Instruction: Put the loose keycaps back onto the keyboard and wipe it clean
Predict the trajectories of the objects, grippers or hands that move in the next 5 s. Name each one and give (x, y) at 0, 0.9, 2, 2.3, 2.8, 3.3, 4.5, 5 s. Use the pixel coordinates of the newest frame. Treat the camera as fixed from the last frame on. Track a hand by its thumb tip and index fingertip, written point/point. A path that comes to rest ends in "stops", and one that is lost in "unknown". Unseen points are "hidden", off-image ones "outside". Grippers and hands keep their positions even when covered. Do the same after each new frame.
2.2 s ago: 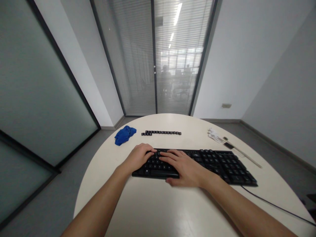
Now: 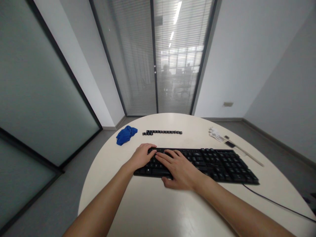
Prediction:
black keycap: (152, 134) (152, 134) (155, 136) (156, 137) (151, 150) (152, 151) (153, 152) hidden
left hand: (155, 150)/(157, 147) (153, 146)/(154, 144) (154, 136)/(156, 137) (155, 137)/(157, 137) (150, 150)/(153, 149) (151, 152)/(153, 150) (152, 152)/(154, 152) (153, 153)/(156, 153)

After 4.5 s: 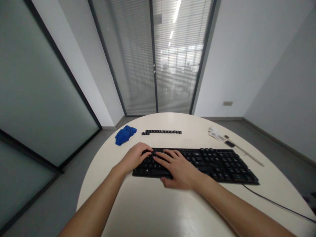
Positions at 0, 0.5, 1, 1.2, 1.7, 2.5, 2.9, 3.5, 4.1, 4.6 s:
black keycap: (148, 134) (148, 134) (148, 134) (148, 134) (148, 134) (148, 134) (150, 134) (152, 135) (145, 147) (147, 151)
left hand: (151, 152)/(153, 152) (152, 153)/(155, 153) (153, 149)/(154, 149) (152, 150)/(153, 147) (152, 151)/(153, 149) (143, 141)/(144, 139) (147, 136)/(150, 133) (151, 136)/(154, 135) (145, 148)/(148, 146) (146, 152)/(150, 151)

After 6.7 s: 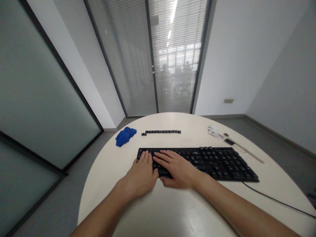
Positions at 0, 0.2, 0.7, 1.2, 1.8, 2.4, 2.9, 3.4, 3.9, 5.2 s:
black keycap: (145, 134) (145, 134) (145, 134) (145, 134) (145, 141) (144, 149) (143, 150) (144, 152) hidden hidden
left hand: (157, 169)/(155, 155) (156, 169)/(153, 156) (151, 152)/(150, 149) (142, 136)/(144, 132) (148, 138)/(150, 139) (143, 150)/(146, 149) (143, 152)/(145, 151) (143, 152)/(145, 153) (145, 149)/(146, 151) (147, 150)/(146, 154)
right hand: (163, 180)/(153, 159) (163, 180)/(153, 159) (164, 180)/(153, 158) (162, 181)/(154, 159) (162, 181)/(154, 159) (164, 179)/(153, 159) (164, 179)/(153, 158) (160, 175)/(153, 159) (160, 174)/(153, 159) (169, 157)/(165, 151)

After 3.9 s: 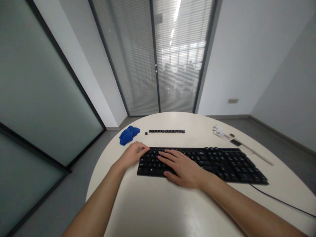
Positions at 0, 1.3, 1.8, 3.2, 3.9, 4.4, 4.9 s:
black keycap: (146, 134) (146, 134) (146, 134) (142, 142) (144, 150) stops
left hand: (149, 149)/(150, 151) (151, 149)/(150, 153) (144, 140)/(145, 139) (144, 142)/(144, 140) (144, 151)/(146, 150) stops
right hand: (165, 174)/(157, 158) (174, 156)/(169, 150) stops

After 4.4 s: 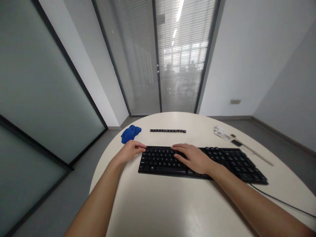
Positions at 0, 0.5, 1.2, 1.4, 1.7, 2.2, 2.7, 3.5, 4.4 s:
black keyboard: (201, 163) (201, 163) (201, 163) (201, 163) (201, 163) (201, 163) (197, 163) (193, 163) (188, 161)
left hand: (146, 150)/(147, 149) (146, 151)/(146, 150) (147, 150)/(147, 150) (147, 150)/(147, 150) (147, 149)/(147, 150) (147, 150)/(146, 150) (164, 149)/(165, 142) (175, 163)/(173, 150) (192, 165)/(189, 153)
right hand: (175, 155)/(170, 149) (175, 155)/(170, 149) (175, 155)/(170, 149) (175, 155)/(170, 149) (175, 155)/(170, 149) (175, 155)/(170, 149) (175, 155)/(170, 148) (178, 157)/(177, 147) (193, 143)/(192, 142)

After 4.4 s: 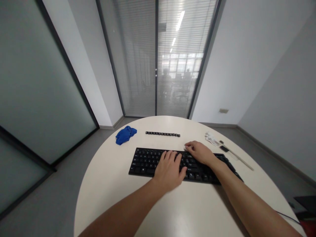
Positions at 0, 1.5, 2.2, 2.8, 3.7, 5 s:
black keycap: (179, 136) (192, 150) (192, 150) (191, 151) (191, 151) hidden
right hand: (186, 147)/(185, 146) (194, 153)/(192, 152) (193, 153)/(189, 151) (191, 152)/(189, 153) (192, 152)/(189, 153) (188, 146)/(187, 147)

